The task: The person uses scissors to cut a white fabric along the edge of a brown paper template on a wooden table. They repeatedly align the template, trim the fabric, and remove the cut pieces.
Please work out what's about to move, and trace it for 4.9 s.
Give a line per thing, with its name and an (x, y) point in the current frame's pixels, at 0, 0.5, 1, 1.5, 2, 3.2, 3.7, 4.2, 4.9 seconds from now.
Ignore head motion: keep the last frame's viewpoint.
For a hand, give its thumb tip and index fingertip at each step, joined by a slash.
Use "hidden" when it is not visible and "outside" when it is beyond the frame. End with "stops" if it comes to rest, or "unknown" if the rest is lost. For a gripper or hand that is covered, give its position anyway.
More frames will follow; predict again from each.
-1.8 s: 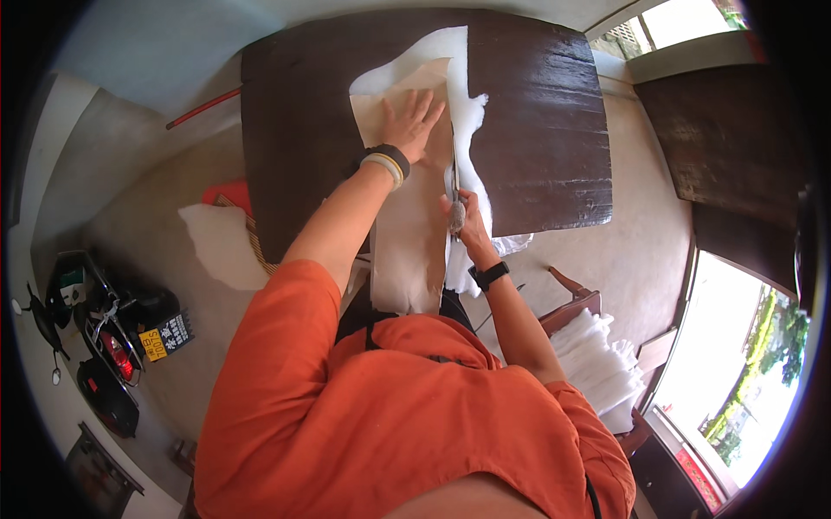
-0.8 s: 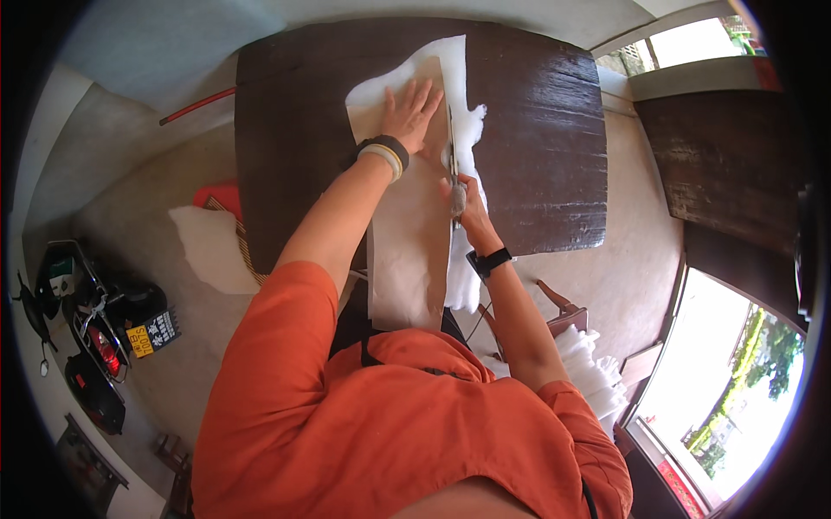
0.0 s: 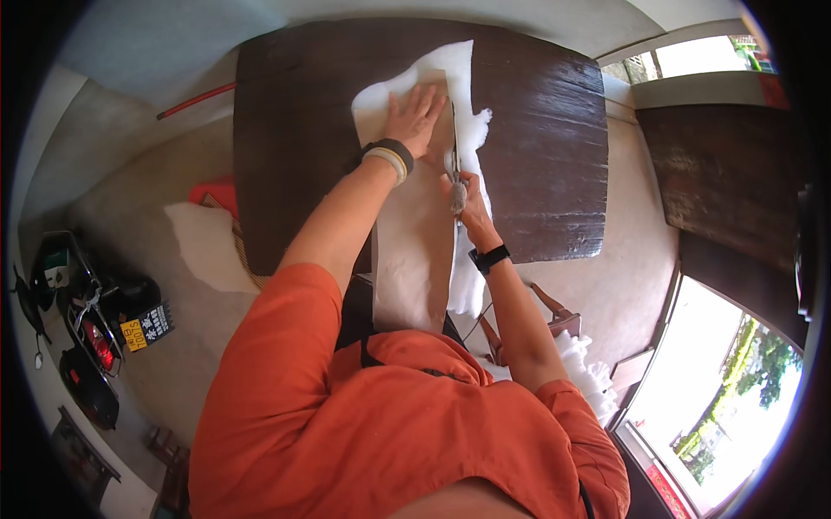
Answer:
metal tailor's scissors: (457, 182) (463, 195) (463, 162) (465, 153) (464, 134) (470, 112) (462, 89) (525, 137) (556, 144)
brown paper template: (415, 211) (415, 211) (415, 211) (415, 211) (415, 211) (415, 211) (415, 211) (407, 179) (403, 177)
left hand: (427, 159)/(440, 98) (427, 158)/(439, 94) (432, 159)/(439, 96) (433, 137)/(430, 80) unknown
right hand: (440, 181)/(456, 179) (446, 198)/(457, 191) (444, 164)/(459, 154) (449, 157)/(461, 149) (447, 141)/(462, 131) (459, 125)/(468, 114) (448, 98)/(458, 90) (523, 162)/(524, 134) (450, 157)/(462, 125)

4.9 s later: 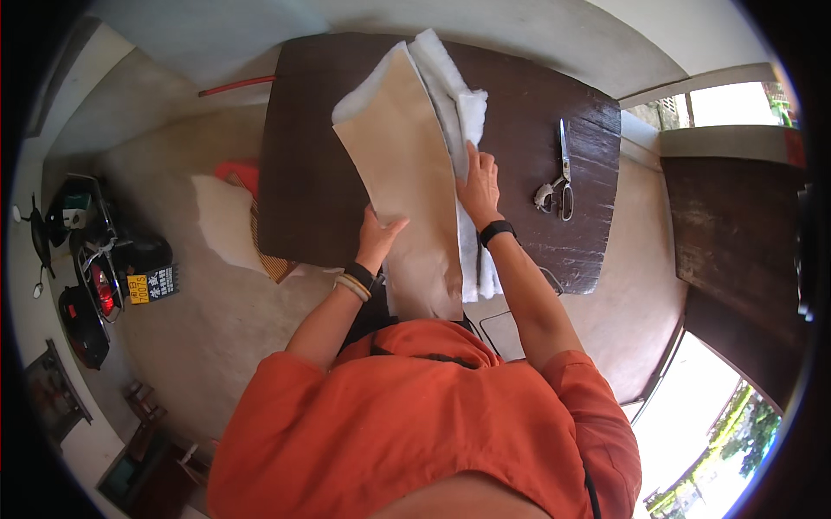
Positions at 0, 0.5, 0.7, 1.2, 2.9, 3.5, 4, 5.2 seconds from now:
brown paper template: (410, 188) (365, 177) (330, 170) (330, 188) (334, 186) (340, 189) (353, 188) (391, 218)
white batting fabric piece: (456, 162) (409, 205) (366, 221) (369, 198) (365, 197) (372, 202) (378, 240) (447, 187)
long white fabric offcut strips: (475, 145) (517, 228) (554, 232) (593, 346) hidden hidden hidden hidden
left hand: (404, 216)/(381, 200) (362, 172)/(353, 157) (342, 161)/(336, 150) (331, 163)/(324, 145) (333, 182)/(332, 170) (337, 178)/(334, 162) (343, 154)/(344, 137) (350, 195)/(356, 177)
right hand: (459, 177)/(474, 148) (575, 209)/(582, 198) (615, 241)/(624, 233) (585, 341)/(593, 337) (409, 265)/(416, 265) (403, 292)/(408, 278) (501, 213)/(504, 209) (528, 215)/(529, 211)

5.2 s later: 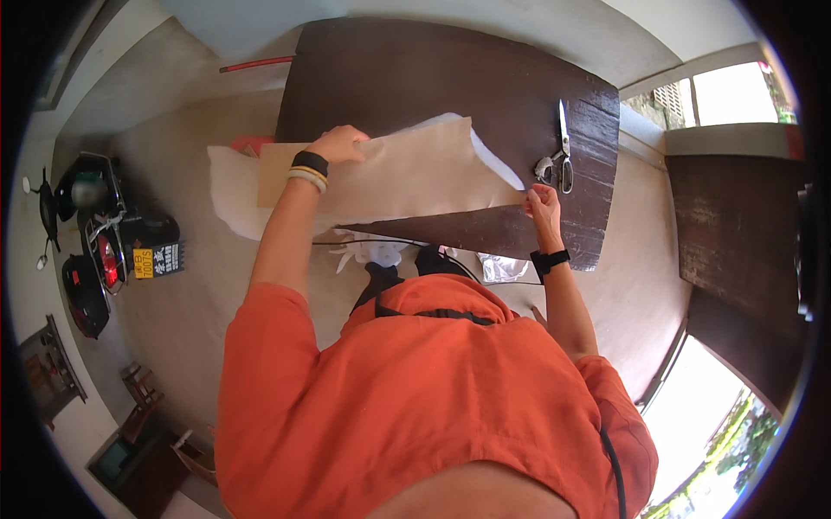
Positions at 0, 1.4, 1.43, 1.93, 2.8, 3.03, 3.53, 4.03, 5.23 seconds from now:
metal tailor's scissors: (562, 153) (562, 153) (562, 153) (562, 153) (562, 153) (562, 153) (562, 153) (561, 151) (527, 246)
brown paper template: (396, 175) (385, 180) (386, 181) (386, 182) (405, 157) (391, 158) (388, 168) (364, 165) (364, 165)
white batting fabric piece: (448, 140) (414, 199) (415, 198) (475, 139) (401, 196) (397, 197) (477, 157) (474, 168) (474, 168)
left hand: (359, 161)/(365, 146) (277, 198)/(269, 194) (275, 198)/(269, 194) (281, 202)/(273, 202) (303, 189)/(292, 180) (282, 185)/(271, 173) (365, 157)/(367, 132) (468, 204)/(464, 155) (480, 203)/(461, 150)
right hand: (529, 188)/(530, 187) (526, 176)/(523, 180) (526, 176)/(523, 180) (522, 173)/(530, 170) (535, 175)/(541, 173) (517, 179)/(521, 176) (497, 204)/(502, 205) (541, 181)/(554, 169) (525, 268)/(523, 233)

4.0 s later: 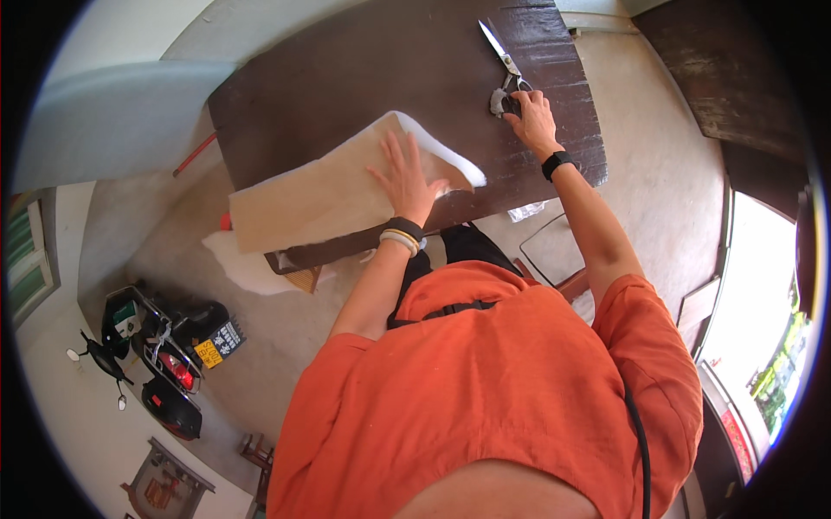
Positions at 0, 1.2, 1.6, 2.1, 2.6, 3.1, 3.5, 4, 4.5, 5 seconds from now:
metal tailor's scissors: (510, 74) (520, 193) (510, 187) (506, 183) (492, 182) (488, 183) (485, 193) (470, 197) (474, 202) (465, 202)
right hand: (508, 114)/(515, 94) (530, 214)/(513, 177) (513, 206)/(499, 174) (509, 201)/(502, 175) (488, 193)/(482, 170) (486, 197)/(483, 171) (478, 201)/(476, 176) (456, 198)/(461, 176) (460, 206)/(466, 178) (451, 200)/(460, 177)

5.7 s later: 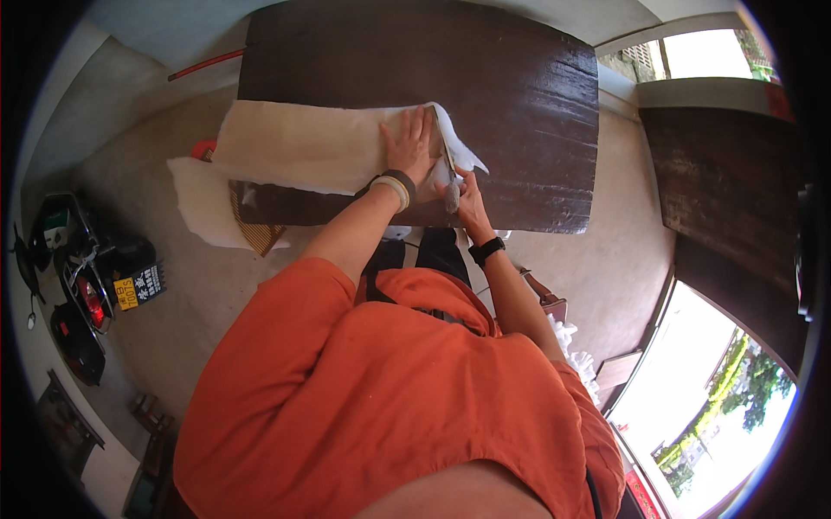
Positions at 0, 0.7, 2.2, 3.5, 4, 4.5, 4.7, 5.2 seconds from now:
metal tailor's scissors: (452, 179) (444, 162) (533, 136) (545, 159) stops
brown paper template: (325, 147) (325, 147) (325, 147) (325, 147) (349, 149) (454, 64) (464, 69) (464, 69)
white batting fabric piece: (449, 136) (449, 136) (449, 136) (449, 136) (449, 136) (449, 136) (348, 151) (383, 187)
left hand: (438, 156)/(428, 113) (427, 153)/(426, 112) (435, 167)/(429, 119) (354, 157)/(348, 139) (274, 160)/(274, 161) (264, 163)/(267, 163) (272, 173)/(279, 175) (314, 154)/(328, 151)
right hand: (437, 186)/(451, 171) (431, 169)/(445, 163) (526, 155)/(530, 132) (448, 215)/(446, 219) (479, 174)/(483, 179) (517, 140)/(524, 142) (451, 183)/(479, 166) (439, 227)/(444, 225)

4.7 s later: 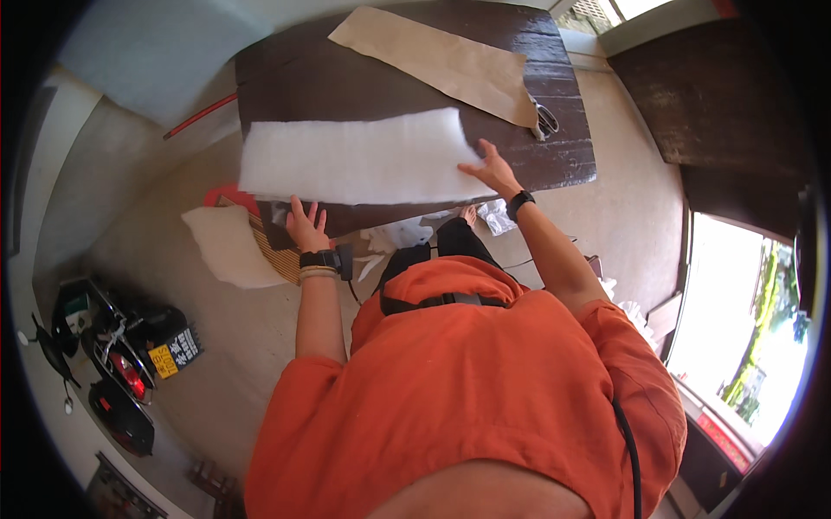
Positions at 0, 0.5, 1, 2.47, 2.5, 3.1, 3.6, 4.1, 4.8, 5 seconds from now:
white batting fabric piece: (360, 160) (453, 193) (655, 324) hidden hidden hidden hidden hidden hidden hidden
white batting fabric sheet: (229, 245) (229, 245) (229, 245) (229, 245) (229, 245) (229, 245) (238, 243) (222, 278) (350, 184) (410, 154)
left hand: (292, 197)/(297, 201) (330, 167)/(342, 163) (594, 258)/(600, 239) (477, 318)/(481, 300) (465, 314)/(468, 297) (284, 263)/(255, 265) (241, 256)/(216, 268) (226, 287)/(225, 282) (393, 226)/(412, 204) (404, 212)/(412, 192)
right hand: (462, 167)/(482, 145) (464, 207)/(467, 206) (580, 324)/(604, 318) (596, 417)/(600, 414) (600, 417)/(605, 412) (448, 346)/(447, 338) (435, 340)/(438, 333) (411, 332)/(412, 325) (421, 219)/(422, 206) (478, 184)/(475, 182)

